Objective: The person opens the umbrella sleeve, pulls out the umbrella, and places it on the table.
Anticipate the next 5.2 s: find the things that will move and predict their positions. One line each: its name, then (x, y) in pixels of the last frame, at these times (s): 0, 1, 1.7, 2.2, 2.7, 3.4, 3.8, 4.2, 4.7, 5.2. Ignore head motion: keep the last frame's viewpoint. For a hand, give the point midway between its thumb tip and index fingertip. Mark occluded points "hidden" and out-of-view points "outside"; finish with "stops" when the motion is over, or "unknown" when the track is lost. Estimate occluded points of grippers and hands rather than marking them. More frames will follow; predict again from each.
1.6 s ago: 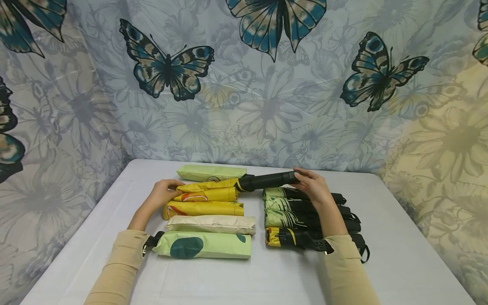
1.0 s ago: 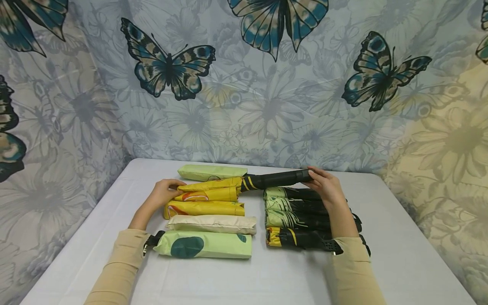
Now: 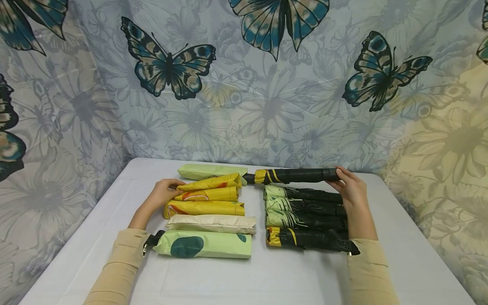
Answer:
right hand: (344, 168) (344, 169) (343, 177) (340, 180) (339, 183) (343, 178) (334, 170) (316, 165) (289, 165) (270, 169)

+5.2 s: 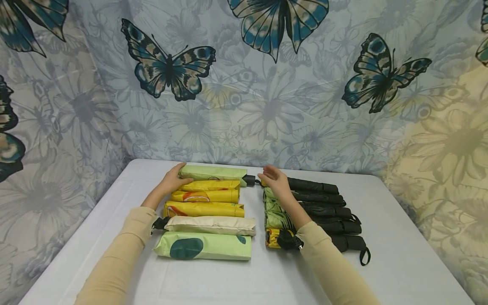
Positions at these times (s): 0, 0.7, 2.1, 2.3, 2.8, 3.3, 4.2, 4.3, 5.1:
black and yellow folded umbrella: (249, 180) (248, 180) (247, 177) (247, 176) (245, 178) (245, 178) (251, 175) (253, 174) (262, 173)
right hand: (270, 170) (258, 175) (258, 176) (257, 176) (257, 175) (260, 174) (279, 168) (282, 168) (301, 164)

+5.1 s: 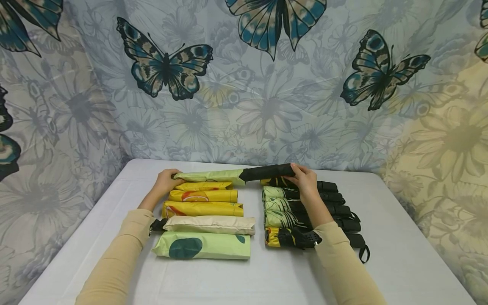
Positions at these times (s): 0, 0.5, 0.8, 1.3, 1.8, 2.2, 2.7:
black and yellow folded umbrella: (261, 172) (269, 171) (277, 168) (291, 167) (297, 171) stops
right hand: (300, 163) (313, 160) (323, 160) (337, 163) (342, 166) stops

